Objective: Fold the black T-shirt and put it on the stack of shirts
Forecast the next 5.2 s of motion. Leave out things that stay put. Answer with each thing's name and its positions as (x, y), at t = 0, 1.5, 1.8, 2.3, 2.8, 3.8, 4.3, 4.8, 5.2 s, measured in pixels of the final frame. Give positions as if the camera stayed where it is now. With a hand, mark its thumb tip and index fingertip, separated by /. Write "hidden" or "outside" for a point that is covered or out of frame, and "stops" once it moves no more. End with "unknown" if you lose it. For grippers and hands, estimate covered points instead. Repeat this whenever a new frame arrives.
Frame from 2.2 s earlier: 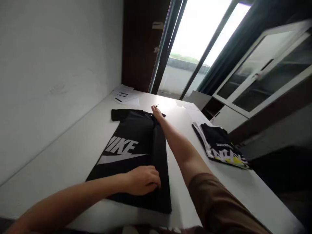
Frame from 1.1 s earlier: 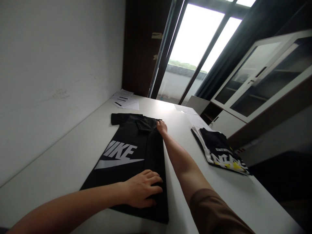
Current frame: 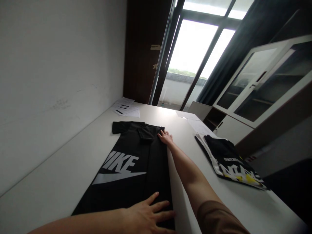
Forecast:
black Nike T-shirt: (136, 169) (139, 169) (139, 169) (139, 168) (139, 166) (140, 163) (141, 160) stops
left hand: outside (164, 226)/(152, 221) (162, 225)/(156, 221) (159, 229)/(168, 214) (152, 211)/(162, 189) (150, 201)/(160, 180) (150, 194)/(157, 175) unknown
right hand: (158, 134)/(161, 131) (173, 222)/(164, 200) (170, 211)/(164, 184) (163, 163)/(162, 152) (162, 148)/(162, 141) (155, 148)/(154, 140) (164, 146)/(164, 140) (166, 177)/(162, 162) (168, 190)/(163, 170)

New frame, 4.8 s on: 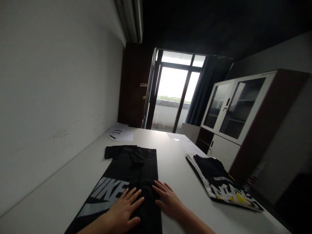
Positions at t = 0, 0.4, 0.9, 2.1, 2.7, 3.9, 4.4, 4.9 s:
black Nike T-shirt: (131, 185) (129, 184) (127, 185) (128, 192) (136, 198) (140, 201) (145, 197) (147, 198)
right hand: (156, 203)/(152, 186) (158, 218)/(152, 195) (156, 213)/(152, 193) (151, 225)/(144, 205) (150, 188)/(148, 191) (125, 153)/(125, 153) (152, 150)/(151, 152) (155, 154)/(154, 154)

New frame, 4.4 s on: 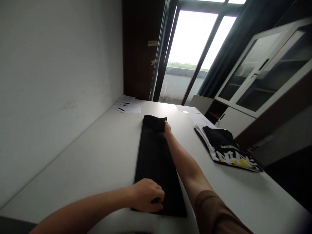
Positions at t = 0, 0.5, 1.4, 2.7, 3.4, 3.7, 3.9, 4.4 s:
black Nike T-shirt: (156, 158) (158, 159) (158, 158) (157, 158) (158, 158) (158, 159) (158, 159) (155, 165)
left hand: (161, 209)/(157, 203) (163, 208)/(161, 204) (161, 203)/(168, 186) (161, 203)/(168, 186) (161, 205)/(169, 189) (161, 210)/(170, 194) (160, 211)/(170, 196) (157, 158)/(159, 159)
right hand: (162, 121)/(161, 123) (165, 124)/(164, 125) (163, 127)/(163, 125) (159, 127)/(156, 127) (151, 129)/(151, 126) (155, 129)/(153, 126) (156, 129)/(157, 124) (161, 128)/(164, 126)

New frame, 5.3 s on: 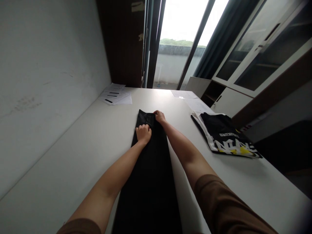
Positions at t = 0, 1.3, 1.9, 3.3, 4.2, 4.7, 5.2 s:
black Nike T-shirt: (150, 161) (150, 161) (150, 162) (150, 162) (151, 165) (149, 179) (150, 176)
left hand: (150, 129)/(149, 130) (156, 133)/(156, 128) (153, 132)/(154, 128) (157, 143)/(156, 133) (131, 196)/(142, 178) outside/(126, 228) (114, 219)/(135, 216)
right hand: (156, 115)/(154, 114) (155, 119)/(157, 119) (157, 115)/(155, 112) (150, 121)/(151, 116) (176, 183)/(167, 170) outside/(165, 228) (177, 231)/(161, 217)

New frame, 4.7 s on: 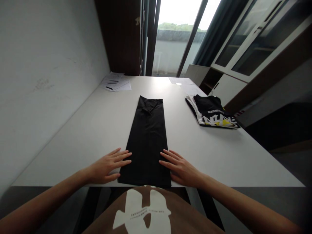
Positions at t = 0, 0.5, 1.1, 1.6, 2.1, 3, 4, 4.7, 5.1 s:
black Nike T-shirt: (148, 136) (149, 135) (149, 157) (147, 138) (145, 133) (145, 127) (143, 128) (144, 125) (146, 124)
left hand: (117, 173)/(132, 162) (123, 161)/(138, 158) (127, 180)/(134, 186) (132, 115)/(139, 119) (134, 112)/(135, 114) (129, 110)/(129, 109) (139, 115)/(136, 109) (141, 120)/(140, 114) (142, 134)/(142, 123)
right hand: (171, 175)/(159, 163) (167, 165)/(156, 157) (180, 173)/(168, 176) (164, 116)/(157, 121) (156, 110)/(152, 114) (152, 108)/(153, 110) (144, 115)/(145, 109) (146, 113)/(149, 108) (147, 113)/(150, 107)

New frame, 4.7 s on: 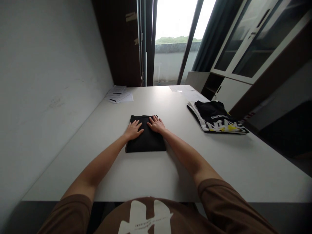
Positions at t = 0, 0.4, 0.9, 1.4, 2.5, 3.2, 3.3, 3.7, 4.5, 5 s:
black Nike T-shirt: (146, 135) (147, 134) (146, 133) (148, 137) (150, 139) (150, 139) (150, 139) (150, 139) (151, 148) (152, 148)
left hand: (142, 130)/(142, 124) (143, 145)/(144, 133) (144, 147)/(141, 133) (147, 154)/(149, 138) (150, 158)/(152, 140) (141, 143)/(140, 134) (136, 138)/(134, 131) (138, 140)/(138, 134) (145, 145)/(146, 138) (140, 138)/(141, 131)
right hand: (147, 123)/(149, 118) (148, 123)/(151, 117) (145, 136)/(146, 127) (151, 151)/(151, 136) (155, 144)/(151, 135) (162, 135)/(162, 128) (163, 135)/(163, 128) (161, 139)/(161, 134) (151, 144)/(149, 141) (153, 143)/(152, 147)

